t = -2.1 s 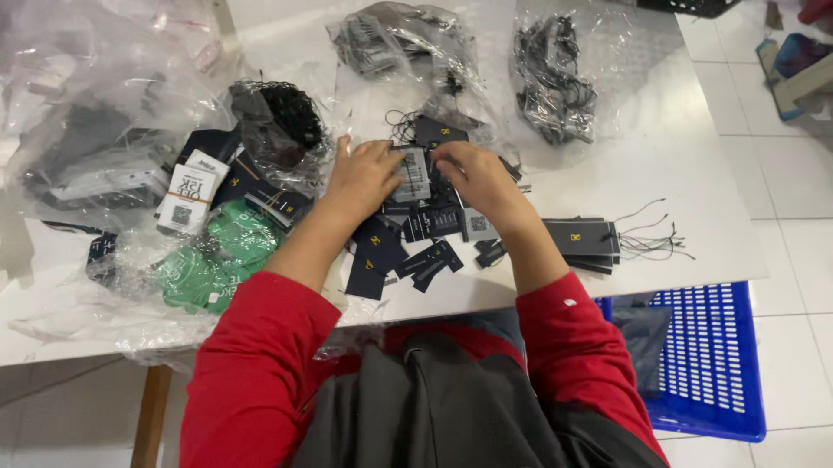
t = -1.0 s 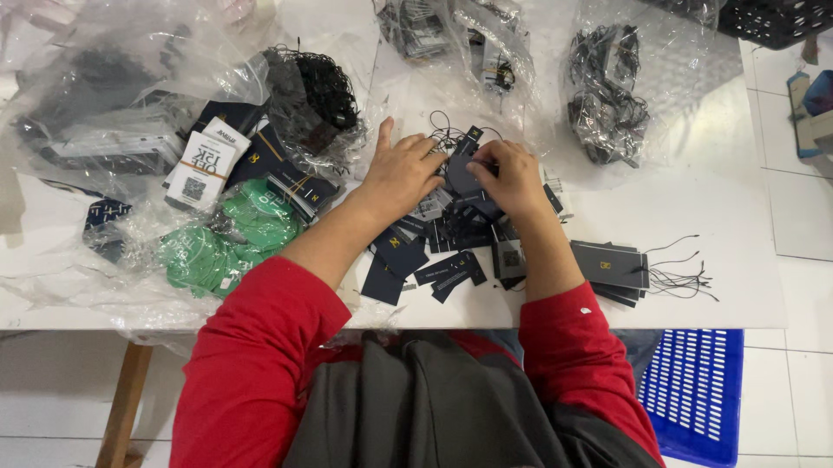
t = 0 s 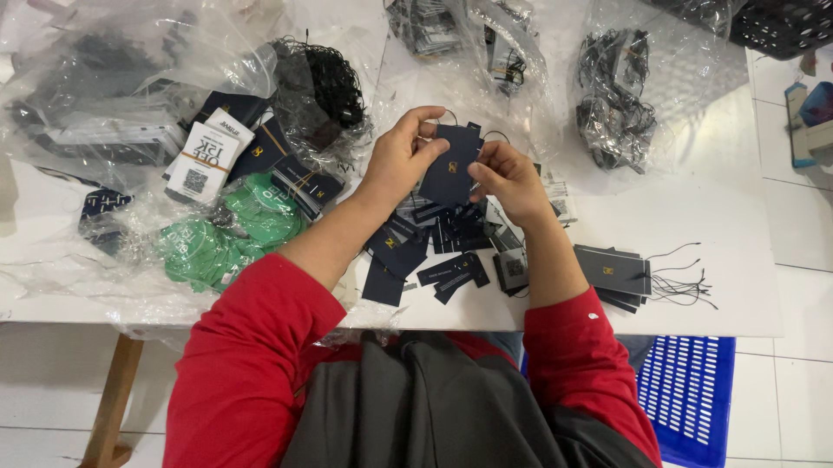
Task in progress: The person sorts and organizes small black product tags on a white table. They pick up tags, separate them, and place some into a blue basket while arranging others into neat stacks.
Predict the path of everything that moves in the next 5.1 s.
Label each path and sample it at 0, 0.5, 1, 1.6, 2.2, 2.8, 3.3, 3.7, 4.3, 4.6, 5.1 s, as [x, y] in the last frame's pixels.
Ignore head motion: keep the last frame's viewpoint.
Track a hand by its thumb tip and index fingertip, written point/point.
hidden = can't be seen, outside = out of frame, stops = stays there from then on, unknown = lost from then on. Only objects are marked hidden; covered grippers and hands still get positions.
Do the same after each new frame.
navy tag with gold logo: [452, 165] [425, 132] [413, 122] [410, 112] [408, 103] stops
bunch of navy tags with white text: hidden [471, 153] [496, 131] [492, 111] stops
grey and navy tag set with string: [416, 203] [416, 203] [416, 203] [416, 203] [405, 182] [395, 165] [449, 127] [536, 144] [549, 128] [536, 145] [521, 196]
left hand: [444, 147]/[444, 113] [410, 112]/[409, 88] [399, 102]/[396, 68] [415, 139]/[420, 139] [404, 175]/[411, 154] [424, 121]/[418, 111] [423, 112]/[418, 103] [464, 184]/[472, 180] [446, 135]/[451, 124] [449, 135]/[448, 123] [466, 170]/[468, 157]
right hand: [472, 166]/[472, 158] [493, 151]/[495, 149] [517, 134]/[519, 130] [520, 136]/[537, 117] [421, 188]/[425, 169] [459, 163]/[459, 158] [468, 152]/[462, 134] [522, 137]/[510, 114] [526, 128]/[500, 115] [519, 130]/[500, 143] [473, 178]/[465, 176]

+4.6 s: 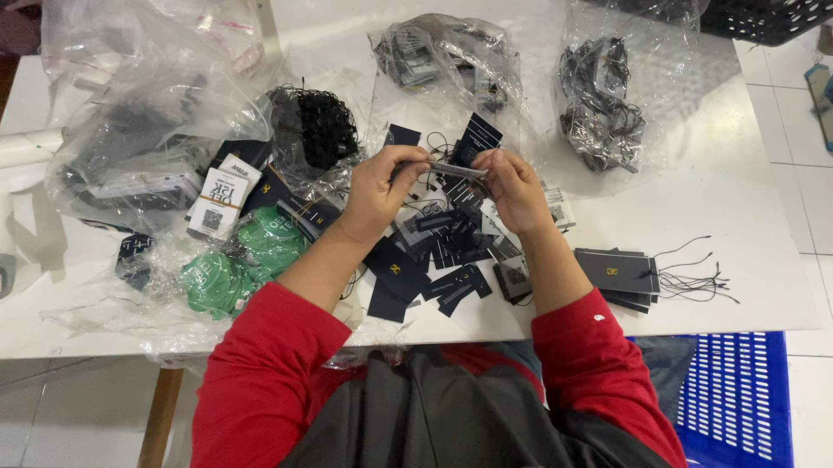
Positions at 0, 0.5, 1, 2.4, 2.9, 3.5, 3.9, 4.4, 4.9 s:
grey and navy tag set with string: [457, 170] [454, 215] [463, 179] [429, 200] [510, 216] [494, 192] [506, 187] stops
left hand: [424, 167]/[421, 156] [444, 197]/[444, 185] [443, 180]/[442, 160] [424, 170]/[420, 158] [489, 222]/[485, 156] [475, 205]/[477, 180] [480, 220]/[502, 200] [493, 230]/[500, 196] [487, 222]/[500, 191]
right hand: [497, 153]/[481, 167] [459, 203]/[452, 202] [455, 185]/[449, 178] [440, 208]/[432, 190] [538, 146]/[526, 146] [557, 135]/[543, 138] [560, 138]/[545, 138] [565, 139]/[552, 141] [609, 144]/[596, 145]

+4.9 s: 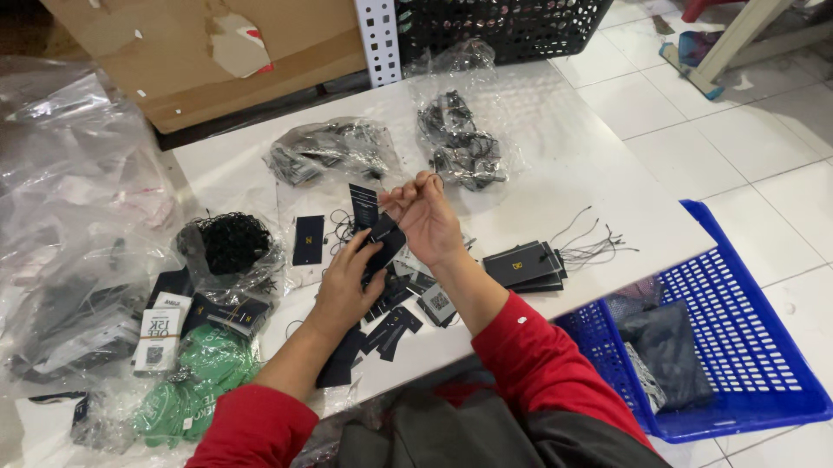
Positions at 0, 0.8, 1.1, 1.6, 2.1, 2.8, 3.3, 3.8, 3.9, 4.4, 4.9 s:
bunch of navy tags with white text: [364, 208] [364, 208] [364, 208] [364, 208] [364, 208] [364, 208] [364, 208] [399, 228] [397, 232] [395, 258] [395, 271]
grey and navy tag set with string: [383, 243] [521, 246] [542, 264] stops
left hand: [382, 274]/[377, 245] [506, 268]/[523, 240] [485, 281]/[493, 249] [381, 246]/[375, 226] [384, 270]/[383, 250] [378, 259]/[380, 247] [351, 260]/[349, 247] [355, 274]/[343, 258] [362, 268]/[352, 250] [378, 271]/[371, 250] [377, 263]/[377, 254]
right hand: [434, 179]/[423, 184] [636, 197]/[628, 195] [642, 216]/[659, 200] [560, 293]/[560, 284] [504, 311]/[501, 301] [483, 314]/[479, 302] [446, 278]/[443, 264] [397, 268]/[398, 241] [397, 262]/[400, 238] [413, 224]/[400, 223] [401, 244]/[396, 231]

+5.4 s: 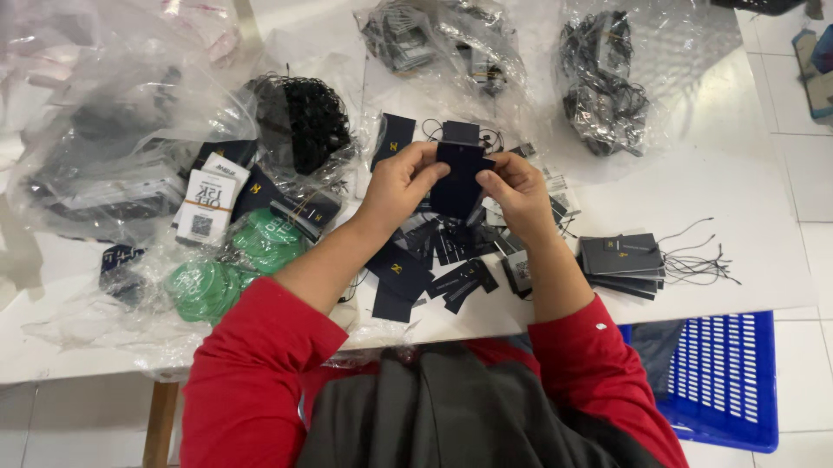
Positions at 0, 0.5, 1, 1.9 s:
bunch of navy tags with white text: [458, 179] [460, 153] [145, 95] [201, 212]
left hand: [444, 171]/[445, 155] [435, 162]/[433, 122] [127, 95]/[90, 57] [186, 210]/[175, 185]
right hand: [486, 174]/[483, 167] [480, 174]/[473, 166] [442, 205]/[440, 181] [442, 210]/[437, 181]

